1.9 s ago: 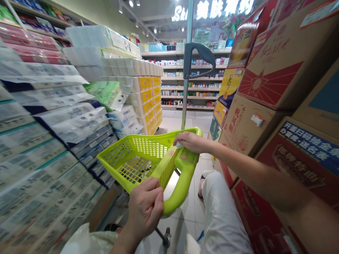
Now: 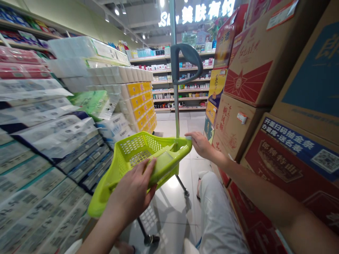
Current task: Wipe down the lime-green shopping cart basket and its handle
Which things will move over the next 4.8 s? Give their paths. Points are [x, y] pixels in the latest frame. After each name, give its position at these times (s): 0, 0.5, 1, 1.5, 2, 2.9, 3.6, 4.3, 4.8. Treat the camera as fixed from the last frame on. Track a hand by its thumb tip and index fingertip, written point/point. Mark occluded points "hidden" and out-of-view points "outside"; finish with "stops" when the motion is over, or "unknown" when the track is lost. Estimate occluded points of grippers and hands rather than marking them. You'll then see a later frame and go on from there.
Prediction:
lime-green shopping cart: [146, 161] [143, 163] [142, 166] [126, 173] [123, 197] [119, 202] hidden hidden outside
white wipe: [189, 138] [187, 145] [172, 146] [159, 164] [140, 166] [143, 179] hidden hidden [107, 112]
left hand: [152, 182]/[156, 160] [143, 192]/[146, 167] [114, 189]/[124, 170] [150, 172]/[146, 149] [117, 195]/[117, 162] [102, 208]/[114, 168] unknown
right hand: [191, 140]/[183, 139] [190, 146]/[182, 147] [176, 144]/[170, 138] [156, 171]/[149, 160] [132, 175]/[134, 151] [143, 182]/[139, 171] unknown

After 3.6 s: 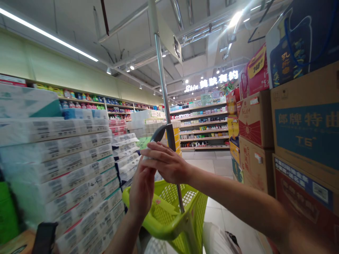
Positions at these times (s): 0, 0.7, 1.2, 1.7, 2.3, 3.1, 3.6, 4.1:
white wipe: [148, 158] [163, 127] [178, 151] [177, 154] [187, 205] [182, 214] [176, 215] [179, 216]
left hand: [151, 165]/[152, 151] [154, 165]/[151, 147] [155, 167]/[150, 147] [152, 169]/[149, 150] [169, 195]/[168, 179] [177, 222]/[179, 214] [168, 226]/[171, 223] [169, 225]/[172, 219]
right hand: [154, 165]/[138, 166] [165, 131]/[155, 133] [174, 148]/[173, 147] [174, 157]/[171, 152] [191, 210]/[181, 207] [184, 222]/[181, 196] [175, 210]/[173, 212] [182, 206]/[181, 200]

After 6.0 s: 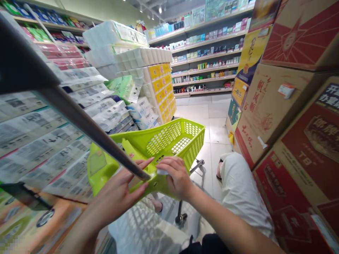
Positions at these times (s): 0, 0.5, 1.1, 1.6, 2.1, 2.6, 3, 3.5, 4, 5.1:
lime-green shopping cart: [158, 152] [159, 151] [160, 153] [164, 151] [171, 148] [169, 146] [167, 149] stops
white wipe: [163, 171] [160, 176] [172, 173] [177, 169] [157, 174] [172, 161] [193, 150] [173, 161] [171, 161] [201, 147]
left hand: [149, 184]/[151, 161] [146, 183]/[152, 163] [142, 184]/[150, 166] [144, 180]/[150, 171] [153, 180]/[158, 161] [166, 168]/[168, 152] [161, 169]/[163, 154] [159, 171]/[159, 165] [161, 168]/[160, 167] [159, 166]/[159, 165]
right hand: [169, 172]/[158, 166] [165, 175]/[156, 176] [175, 173]/[169, 173] [180, 168]/[174, 170] [157, 174]/[150, 170] [176, 162]/[169, 156] [195, 150]/[189, 149] [176, 161]/[170, 159] [174, 161]/[168, 158] [204, 147]/[197, 145]

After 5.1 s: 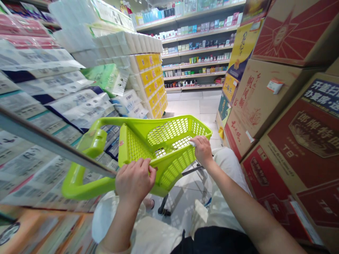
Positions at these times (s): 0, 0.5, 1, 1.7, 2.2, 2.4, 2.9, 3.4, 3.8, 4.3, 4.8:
lime-green shopping cart: [156, 150] [157, 148] [157, 145] [158, 143] [156, 146] [157, 146] [157, 146] [159, 143] [159, 144] [160, 141] [160, 141]
white wipe: [193, 143] [167, 155] [159, 154] [158, 153] [195, 141] [175, 148] [193, 147] [170, 152] [194, 152] [178, 157] [175, 161]
left hand: [148, 165]/[149, 164] [153, 164]/[151, 162] [153, 161]/[151, 159] [152, 159]/[152, 156] [145, 158]/[146, 155] [145, 156]/[145, 155] [140, 152]/[136, 157] [140, 151]/[137, 156] [135, 146]/[135, 143] [159, 152]/[160, 147] [162, 153]/[158, 146]
right hand: [196, 143]/[189, 141] [172, 155]/[163, 152] [163, 156]/[157, 151] [161, 156]/[156, 150] [199, 142]/[192, 139] [179, 150]/[172, 146] [200, 150]/[191, 144] [174, 156]/[167, 148] [199, 154]/[191, 148] [183, 161]/[176, 154] [181, 165]/[174, 158]

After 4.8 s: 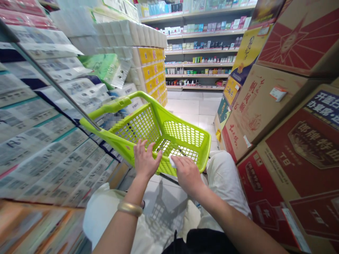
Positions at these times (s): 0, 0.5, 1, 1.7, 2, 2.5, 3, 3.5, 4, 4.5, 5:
lime-green shopping cart: [158, 139] [157, 138] [157, 138] [159, 135] [161, 131] [157, 134] [154, 141] [155, 144] [156, 147] [158, 148] [160, 147]
white wipe: [173, 162] [188, 173] [183, 173] [174, 166] [178, 168] [193, 148] [191, 154] [190, 159] [187, 166] [183, 173] [173, 178]
left hand: [160, 151]/[155, 145] [155, 150]/[152, 144] [152, 150]/[150, 142] [149, 148]/[147, 138] [149, 148]/[147, 139] [149, 150]/[131, 143] [167, 170]/[150, 159] [164, 173]/[149, 162] [164, 178]/[151, 165] [164, 180]/[152, 166] [167, 180]/[154, 167]
right hand: [178, 166]/[171, 158] [194, 178]/[184, 167] [192, 178]/[181, 168] [181, 170]/[172, 162] [188, 172]/[176, 165] [196, 153]/[188, 146] [194, 157]/[187, 151] [193, 162]/[186, 156] [192, 169]/[184, 163] [188, 176]/[179, 170] [180, 182]/[170, 176]

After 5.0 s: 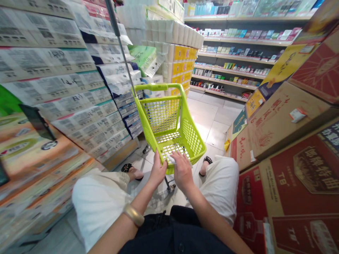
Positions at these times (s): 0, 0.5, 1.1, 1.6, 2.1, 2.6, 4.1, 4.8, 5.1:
white wipe: [171, 159] [172, 163] [174, 169] [190, 160] [205, 156] [191, 160] [182, 164] [173, 169] [208, 154]
right hand: [176, 163]/[170, 156] [177, 166]/[170, 160] [179, 172]/[172, 166] [194, 165]/[189, 157] [206, 161]/[203, 153] [196, 165]/[190, 158] [187, 169]/[181, 160] [179, 174]/[171, 167] [208, 160]/[205, 152]

